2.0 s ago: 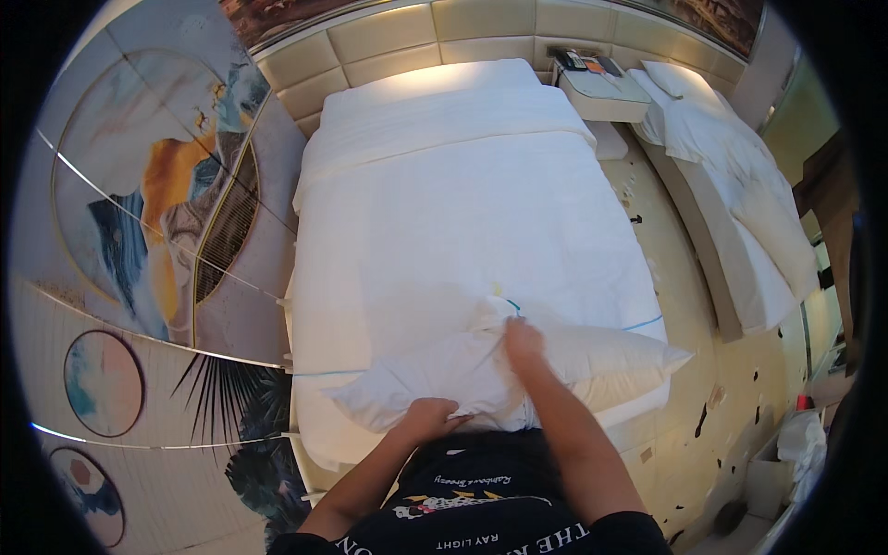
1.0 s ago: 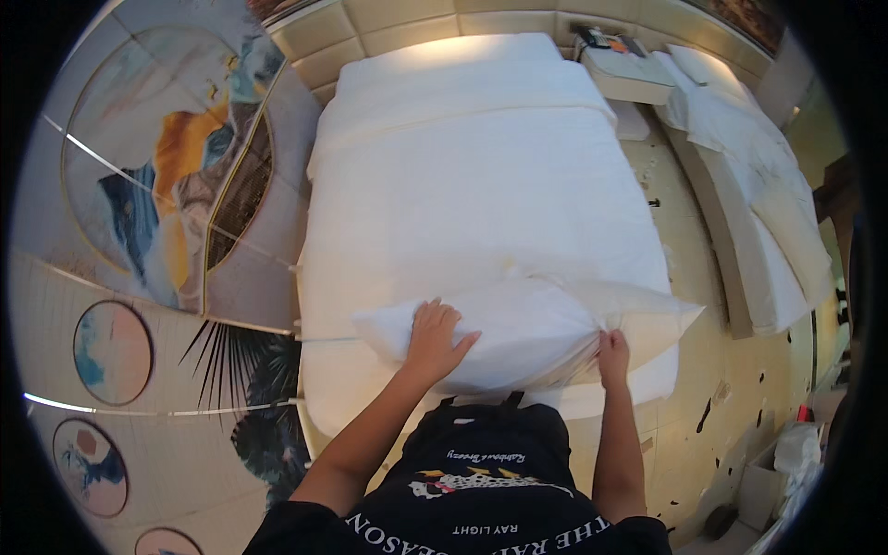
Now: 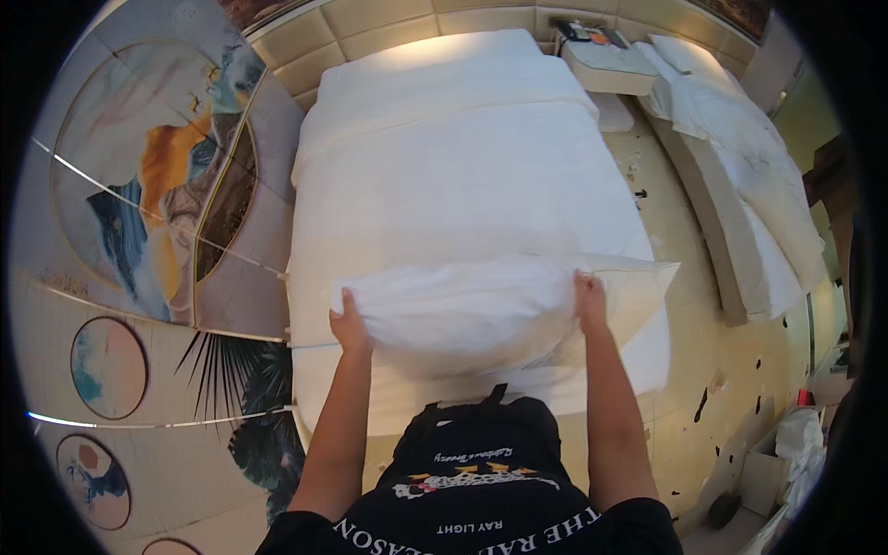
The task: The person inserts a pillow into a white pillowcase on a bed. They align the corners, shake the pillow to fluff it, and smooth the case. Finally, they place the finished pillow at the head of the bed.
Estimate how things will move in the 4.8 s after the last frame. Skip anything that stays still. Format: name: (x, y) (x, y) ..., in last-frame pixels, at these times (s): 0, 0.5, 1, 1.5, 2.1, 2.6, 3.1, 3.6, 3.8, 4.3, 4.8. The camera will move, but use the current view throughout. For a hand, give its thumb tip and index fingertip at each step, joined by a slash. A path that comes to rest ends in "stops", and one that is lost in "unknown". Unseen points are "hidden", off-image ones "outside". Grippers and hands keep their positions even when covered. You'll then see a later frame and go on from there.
cream pillow: (627, 291) (623, 291) (577, 282) (583, 264) (608, 259) (605, 257) (590, 275) (588, 271) (595, 268) (591, 271) (586, 271)
white pillowcase: (465, 312) (470, 331) (443, 303) (455, 292) (467, 285) (470, 300) (462, 321) (465, 313) stops
left hand: (344, 292)/(346, 293) (341, 291)/(358, 290) (396, 358)/(377, 351) (386, 340)/(383, 348) (358, 289)/(384, 284) (362, 328)/(374, 325) (374, 366)/(383, 364) (392, 354)/(400, 352) (405, 349)/(412, 344) (400, 345)/(412, 338) (391, 346)/(403, 350)
right hand: (576, 274)/(578, 287) (578, 321)/(573, 328) (513, 342)/(518, 337) (535, 309)/(530, 310) (595, 282)/(597, 298) (576, 268)/(576, 279) (557, 337)/(575, 329) (437, 354)/(433, 348) (432, 356)/(429, 348) (429, 358)/(426, 351) (439, 340)/(442, 337)

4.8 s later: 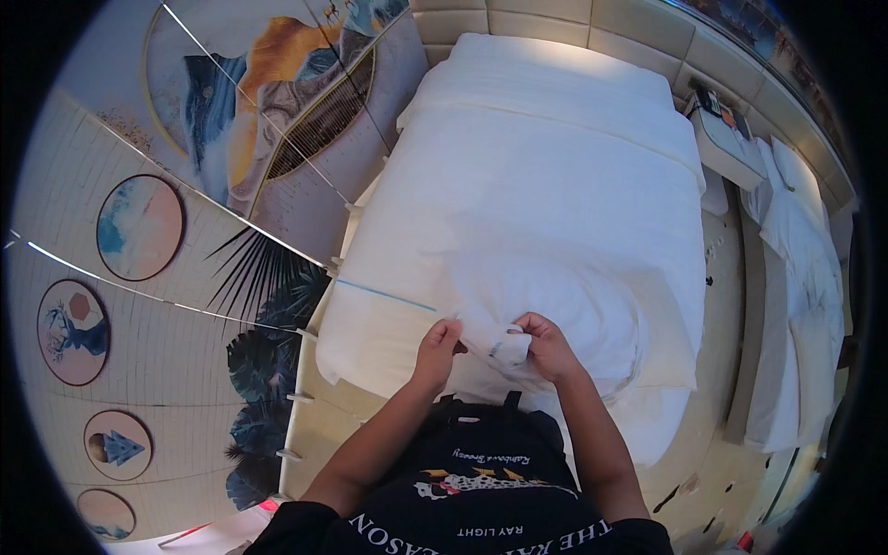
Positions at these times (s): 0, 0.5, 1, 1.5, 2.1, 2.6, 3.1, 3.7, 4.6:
cream pillow: (663, 333) (659, 333) (659, 337) (667, 324) (664, 325) (670, 331) (688, 322) (684, 337) (716, 376)
white pillowcase: (548, 319) (541, 326) (526, 332) (544, 324) (538, 323) (545, 319) (566, 318) (569, 325) (535, 372)
left hand: (457, 322)/(466, 330) (469, 331)/(473, 337) (458, 348)/(458, 349) (454, 324)/(461, 332) (459, 379)/(448, 353) (472, 332)/(459, 336) (473, 278)/(476, 289) (500, 289)/(510, 294) (406, 277)/(420, 278)
right hand: (508, 336)/(512, 335) (490, 350)/(491, 355) (577, 359)/(603, 352) (643, 336)/(646, 338) (636, 331)/(633, 339) (622, 361)/(618, 362) (657, 341)/(655, 347) (636, 347)/(642, 356) (668, 351)/(671, 350)

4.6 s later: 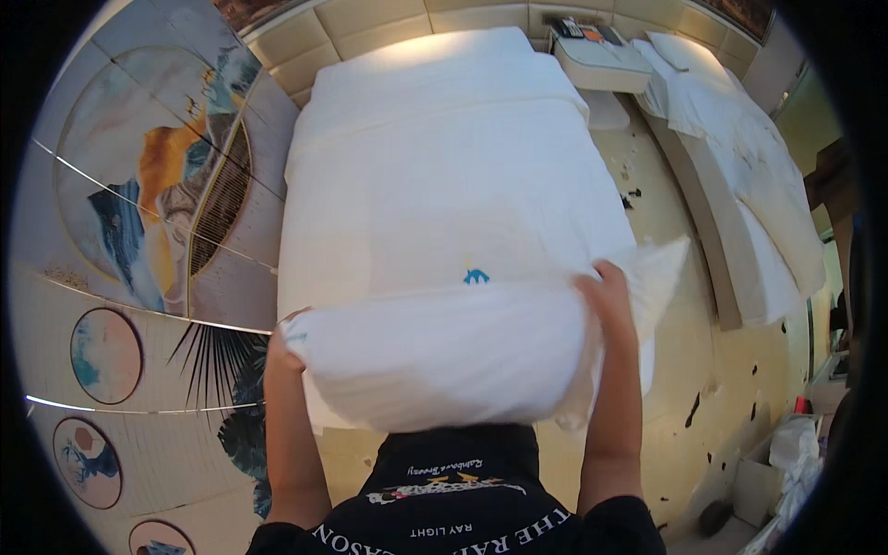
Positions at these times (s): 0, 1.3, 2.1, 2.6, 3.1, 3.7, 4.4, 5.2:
cream pillow: (645, 284) (575, 248) (575, 254) (589, 250) (509, 320) (487, 321) (504, 241) (521, 243)
white pillowcase: (444, 354) (462, 326) (467, 327) (468, 336) (437, 347) (429, 347) (438, 328) (433, 326)
left hand: (306, 312)/(318, 308) (364, 334)/(361, 333) (382, 392)/(389, 400) (394, 419)/(401, 420) (398, 424)/(404, 427) (397, 417)/(410, 416) (430, 410)/(437, 412) (420, 419)/(431, 418)
right hand: (583, 282)/(588, 279) (566, 282)/(586, 287) (581, 314)/(600, 305) (413, 315)/(412, 309) (380, 288)/(393, 275) (376, 290)/(372, 270) (454, 384)/(452, 383) (451, 371)/(450, 366)

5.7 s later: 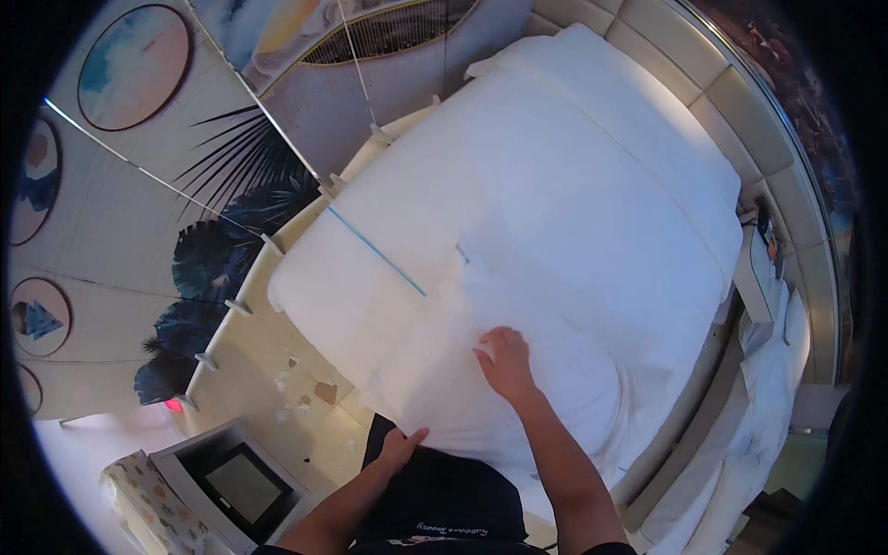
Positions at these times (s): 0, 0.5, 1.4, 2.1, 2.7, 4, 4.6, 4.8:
cream pillow: (638, 409) (632, 402) (637, 415) (618, 442) (616, 443) (609, 435) (603, 427) (589, 422)
white pillowcase: (493, 382) (480, 375) (504, 365) (504, 365) (522, 360) (557, 376) (533, 378) (517, 367)
left hand: (426, 430)/(421, 430) (430, 433)/(425, 431) (382, 371)/(360, 347) (414, 333)/(399, 335) (417, 323)/(408, 320) (528, 431)/(550, 399) (507, 463)/(523, 445) (454, 445)/(447, 426)
right hand: (479, 355)/(485, 345) (473, 251)/(483, 249) (566, 435)/(593, 426) (505, 439)/(487, 435) (556, 436)/(542, 438) (569, 435)/(581, 428) (509, 455)/(512, 446) (512, 445)/(517, 442)

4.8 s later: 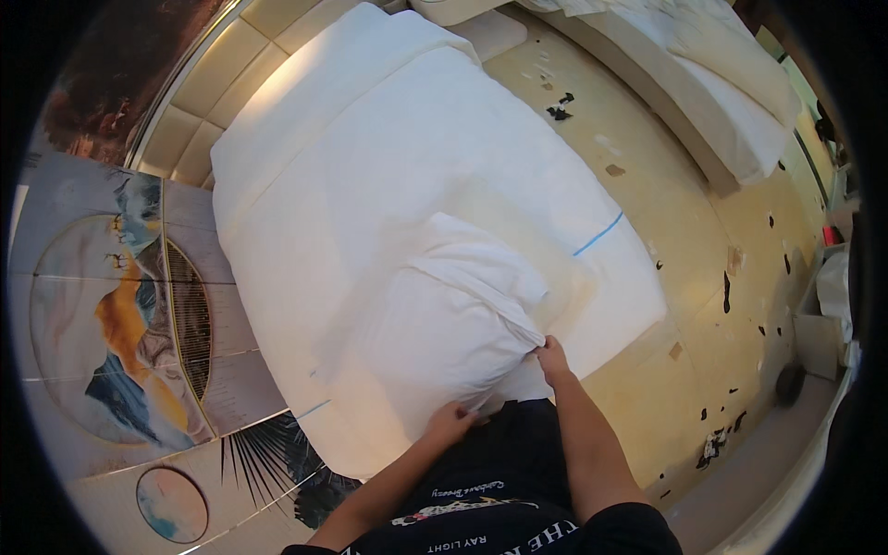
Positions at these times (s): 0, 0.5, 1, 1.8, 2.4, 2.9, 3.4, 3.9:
cream pillow: (538, 257) (541, 238) (558, 255) (544, 263) (526, 250) (517, 283) stops
white pillowcase: (437, 330) (433, 335) (387, 391) (431, 361) (403, 343) (397, 340) (398, 339) (407, 337)
left hand: (477, 418)/(464, 412) (400, 427)/(425, 412) (310, 434)/(320, 426) (343, 379)/(354, 374) (464, 383)/(442, 351) (460, 369)/(435, 338) (467, 364)/(461, 330) (491, 362)/(489, 359)
right hand: (527, 350)/(534, 340) (528, 306)/(526, 304) (487, 300)/(490, 307) (485, 268)/(494, 274) (508, 289)/(516, 295) (485, 393)/(495, 381) (505, 382)/(514, 374) (505, 376)/(502, 374)

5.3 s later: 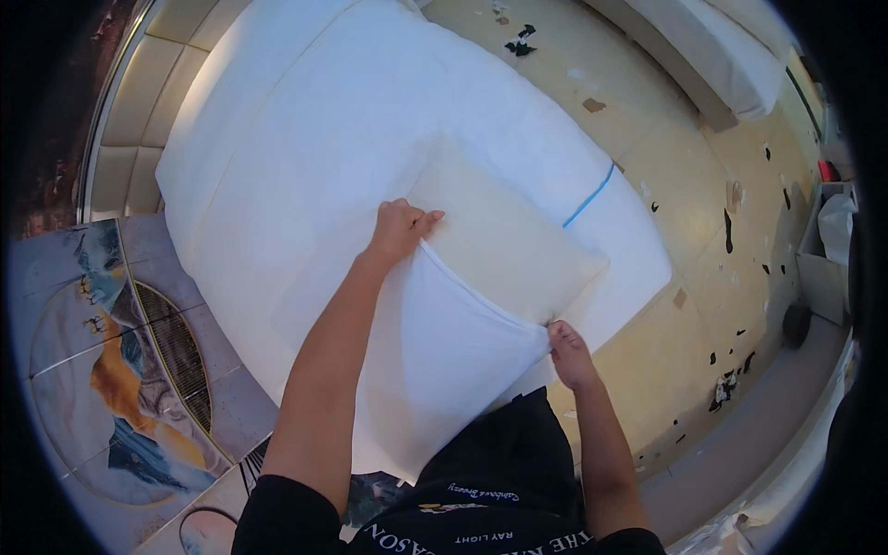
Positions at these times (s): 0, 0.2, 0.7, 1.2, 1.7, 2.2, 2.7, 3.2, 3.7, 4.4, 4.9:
cream pillow: (502, 243) (499, 239) (494, 236) (484, 253) (162, 300) (195, 369) (332, 331) (404, 302) (411, 371) (442, 392) (426, 423)
white pillowcase: (437, 361) (436, 352) (439, 352) (431, 376) (329, 437) (358, 426) (396, 405) (429, 368) (394, 386) (403, 390) (384, 406)
left hand: (434, 217)/(413, 232) (419, 216)/(403, 234) (407, 202)/(389, 222) (396, 260)/(389, 257) (156, 416)/(163, 384) (287, 406)/(277, 386) (329, 363)/(326, 351) (384, 329)/(369, 310) (324, 319)/(316, 318) (363, 322)/(363, 317) (312, 327)/(323, 338)
right hand: (554, 328)/(550, 335) (549, 321)/(546, 328) (541, 334)/(547, 337) (519, 335)/(501, 330) (348, 245)/(347, 202) (251, 456)/(174, 423) (331, 398)/(312, 366) (389, 429)/(371, 415) (427, 485)/(420, 495) (441, 517)/(428, 524) (443, 517)/(430, 523)

